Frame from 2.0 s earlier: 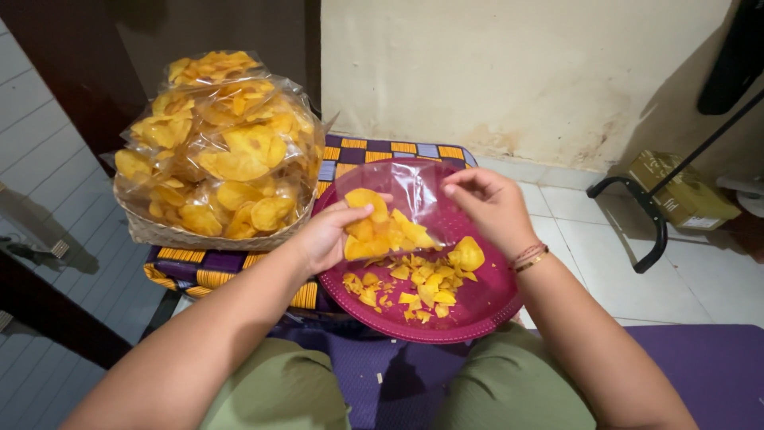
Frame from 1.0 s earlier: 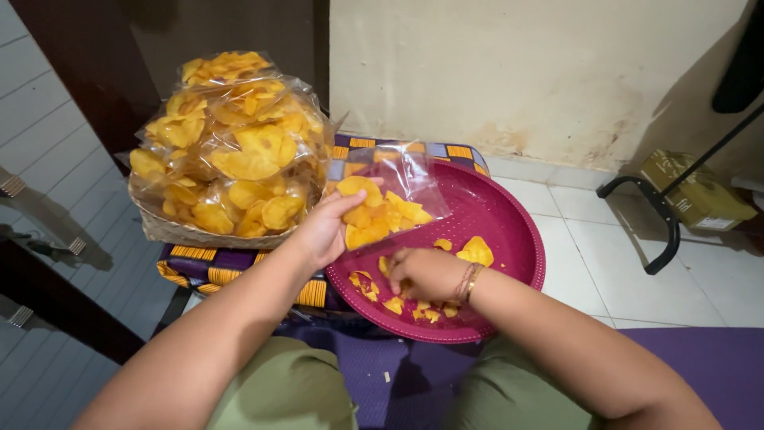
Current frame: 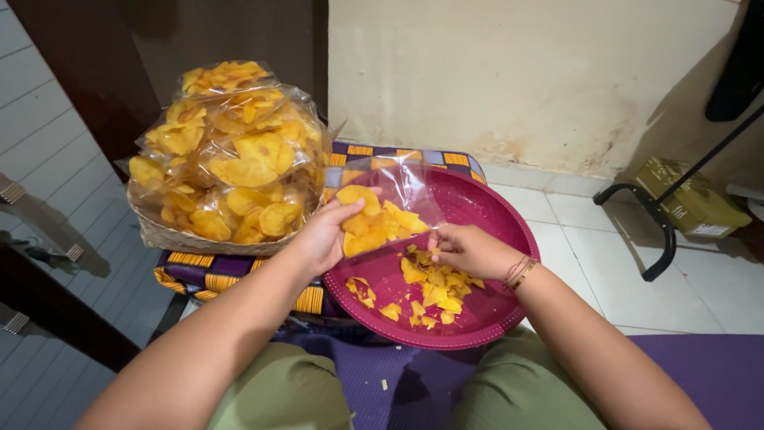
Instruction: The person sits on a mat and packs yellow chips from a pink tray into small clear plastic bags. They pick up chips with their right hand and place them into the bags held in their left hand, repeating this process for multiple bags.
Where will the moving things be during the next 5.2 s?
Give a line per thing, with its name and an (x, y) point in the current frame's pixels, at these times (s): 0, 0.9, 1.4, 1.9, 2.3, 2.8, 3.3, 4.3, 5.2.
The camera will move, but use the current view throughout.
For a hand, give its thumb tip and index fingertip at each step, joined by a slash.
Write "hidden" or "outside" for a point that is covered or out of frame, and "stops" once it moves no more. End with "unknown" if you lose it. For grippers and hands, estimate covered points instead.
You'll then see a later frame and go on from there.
small clear plastic bag of yellow chips: (384, 209) (397, 225) (396, 227) (398, 227) (388, 212) (393, 217) (349, 190) (385, 220) (393, 235)
pinch of yellow chips: (432, 252) (438, 227) (435, 233) hidden hidden hidden hidden hidden hidden
pinch of yellow chips: hidden hidden hidden hidden hidden hidden hidden (417, 257) (432, 218)
left hand: (365, 201)/(372, 189) (385, 218)/(399, 208) (385, 220)/(401, 209) (386, 219)/(402, 209) (366, 199)/(378, 186) (377, 206)/(393, 198) (320, 169)/(348, 166) (376, 214)/(379, 200) (386, 227)/(394, 218)
right hand: (433, 260)/(433, 252) (443, 228)/(441, 213) (444, 217)/(442, 206) (439, 218)/(430, 208) (454, 226)/(443, 208) (446, 210)/(447, 192) (429, 234)/(423, 220) (428, 261)/(418, 252) (440, 228)/(439, 209)

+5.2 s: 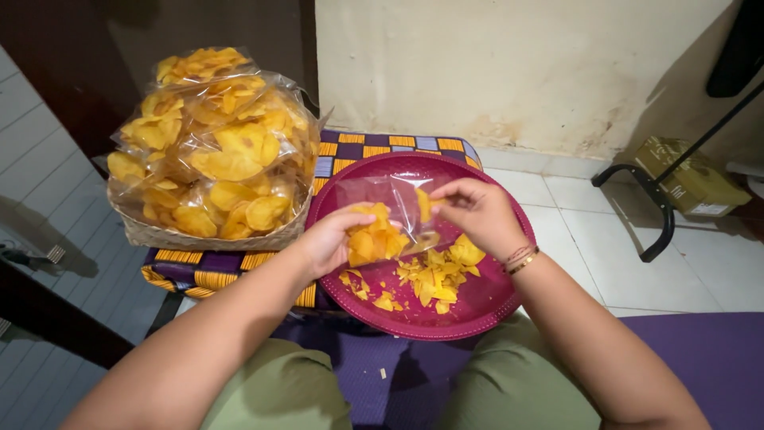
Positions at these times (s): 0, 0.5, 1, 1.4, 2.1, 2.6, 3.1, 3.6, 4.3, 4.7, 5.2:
small clear plastic bag of yellow chips: (384, 223) (385, 222) (387, 223) (384, 220) (374, 203) (375, 203) (377, 204) (380, 207) (378, 210) (384, 217) (383, 219)
pinch of yellow chips: hidden hidden hidden hidden hidden hidden hidden (438, 192) (421, 206) (424, 223) hidden
left hand: (377, 216)/(385, 206) (377, 213)/(389, 202) (379, 212)/(399, 206) (374, 206)/(392, 200) (353, 188)/(363, 177) (357, 186)/(364, 174) (357, 188)/(366, 177) (363, 190)/(374, 182) (362, 192)/(378, 187) (370, 200)/(379, 190) (376, 202)/(393, 197)
right hand: (432, 215)/(430, 196) (429, 208)/(430, 194) (418, 225)/(413, 215) (427, 206)/(431, 194) (421, 248)/(421, 232) (421, 254)/(410, 237) (425, 251)/(427, 247) (435, 191)/(446, 188) (425, 209)/(432, 203) (424, 219)/(428, 211) (415, 222)/(419, 215)

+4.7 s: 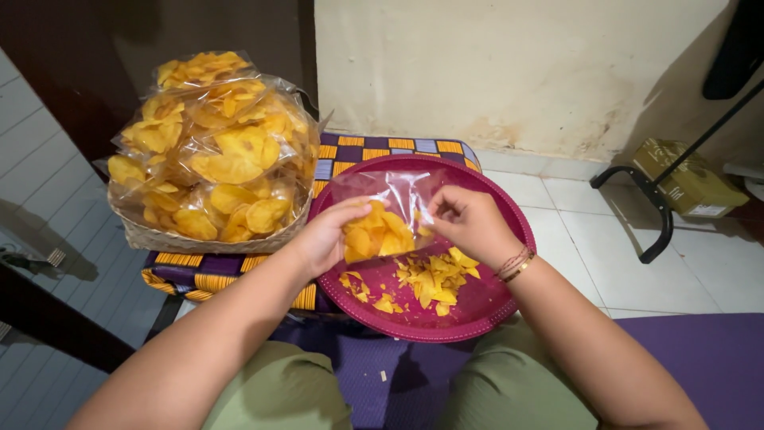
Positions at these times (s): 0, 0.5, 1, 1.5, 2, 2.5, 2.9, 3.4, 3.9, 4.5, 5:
small clear plastic bag of yellow chips: (383, 222) (382, 225) (384, 228) (383, 227) (383, 225) (384, 224) (384, 225) (367, 200) (364, 199) (372, 195) (377, 200)
pinch of yellow chips: hidden hidden hidden hidden hidden hidden hidden hidden (407, 270) (418, 243) (426, 238)
left hand: (370, 206)/(378, 195) (375, 208)/(393, 203) (376, 212)/(399, 208) (372, 211)/(394, 207) (371, 207)/(394, 202) (370, 206)/(393, 203) (372, 208)/(394, 206) (337, 181)/(359, 178) (337, 181)/(356, 179) (358, 196)/(361, 175) (362, 201)/(368, 181)
right hand: (424, 225)/(428, 216) (415, 228)/(419, 220) (413, 224)/(420, 219) (411, 225)/(415, 219) (418, 219)/(420, 215) (415, 222)/(417, 219) (413, 229)/(413, 224) (429, 230)/(431, 213) (408, 295)/(396, 268) (415, 255)/(414, 240) (433, 236)/(426, 223)

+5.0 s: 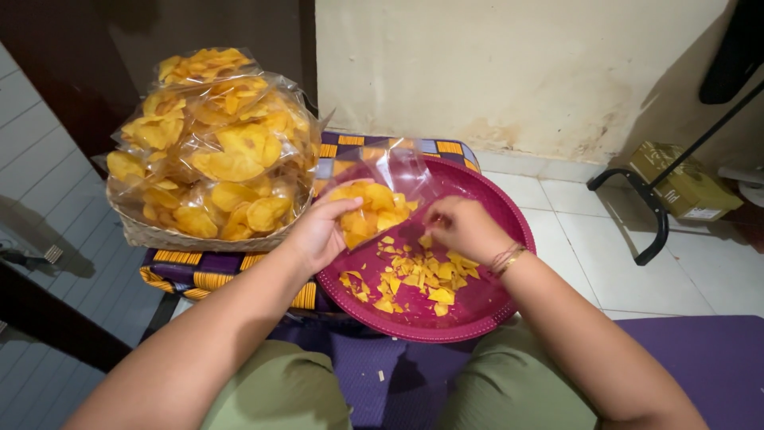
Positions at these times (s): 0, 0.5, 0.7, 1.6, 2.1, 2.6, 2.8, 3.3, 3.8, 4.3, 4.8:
small clear plastic bag of yellow chips: (377, 201) (390, 220) (388, 221) (389, 223) (373, 192) (410, 195) (427, 203) (408, 221) stops
pinch of yellow chips: (426, 239) (434, 204) (424, 222) (428, 224) hidden hidden hidden hidden hidden hidden hidden
left hand: (363, 201)/(368, 181) (384, 220)/(392, 201) (383, 221)/(393, 200) (383, 223)/(397, 206) (365, 187)/(380, 176) (379, 213)/(388, 181) (390, 235)/(398, 197) (401, 237)/(408, 211) (396, 226)/(398, 188) (387, 211)/(399, 193) (382, 198)/(402, 183)
right hand: (433, 237)/(426, 223) (437, 206)/(443, 187) (426, 211)/(427, 197) (433, 216)/(428, 202) (455, 183)/(461, 171) (449, 180)/(443, 189) (461, 176)/(454, 186) (458, 185)/(453, 177) (409, 235)/(403, 213) (412, 245)/(402, 213) (420, 220)/(402, 202)

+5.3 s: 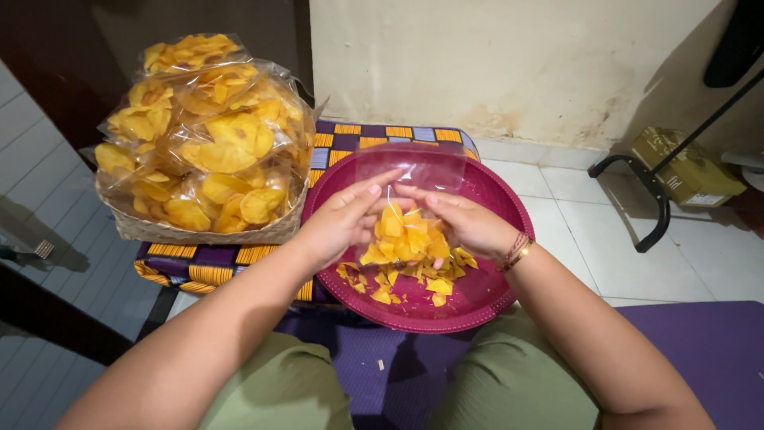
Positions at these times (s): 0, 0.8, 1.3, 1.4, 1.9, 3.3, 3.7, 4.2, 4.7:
small clear plastic bag of yellow chips: (405, 221) (400, 220) (401, 219) (403, 222) (397, 217) (411, 224) (415, 219) (418, 194) (408, 197)
left hand: (380, 190)/(404, 173) (369, 187)/(389, 174) (373, 190)/(393, 180) (370, 193)/(392, 182) (368, 189)/(389, 178) (369, 194)/(388, 179) (362, 191)/(380, 187) (379, 191)/(381, 191) (389, 217)/(382, 184)
right hand: (425, 199)/(394, 189) (435, 190)/(427, 221) (433, 200)/(427, 223) (433, 204)/(430, 226) (426, 203)/(427, 224) (445, 202)/(427, 185) (452, 200)/(428, 185) (435, 215)/(421, 184) (435, 203)/(428, 215)

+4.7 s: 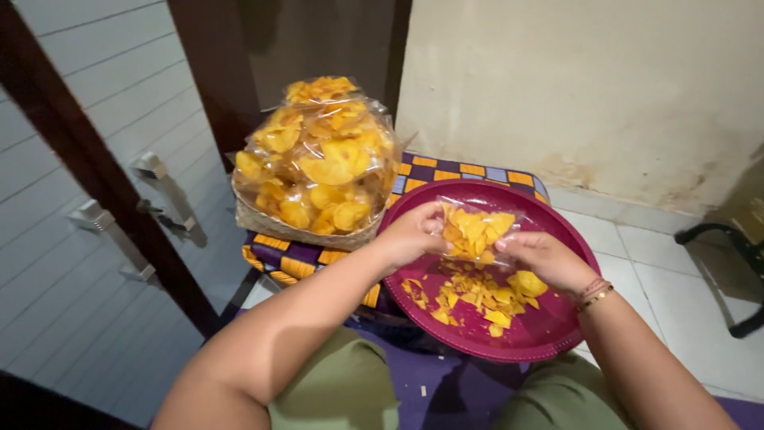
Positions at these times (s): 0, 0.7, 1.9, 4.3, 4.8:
small clear plastic bag of yellow chips: (476, 232) (405, 166) (280, 154) hidden hidden
left hand: (456, 247)/(453, 216) (390, 172)/(390, 131) (278, 157)/(245, 120) (465, 317)/(475, 270) (467, 317)/(477, 274)
right hand: (502, 242)/(493, 253) (505, 239)/(492, 232) (508, 236)/(502, 225) outside outside

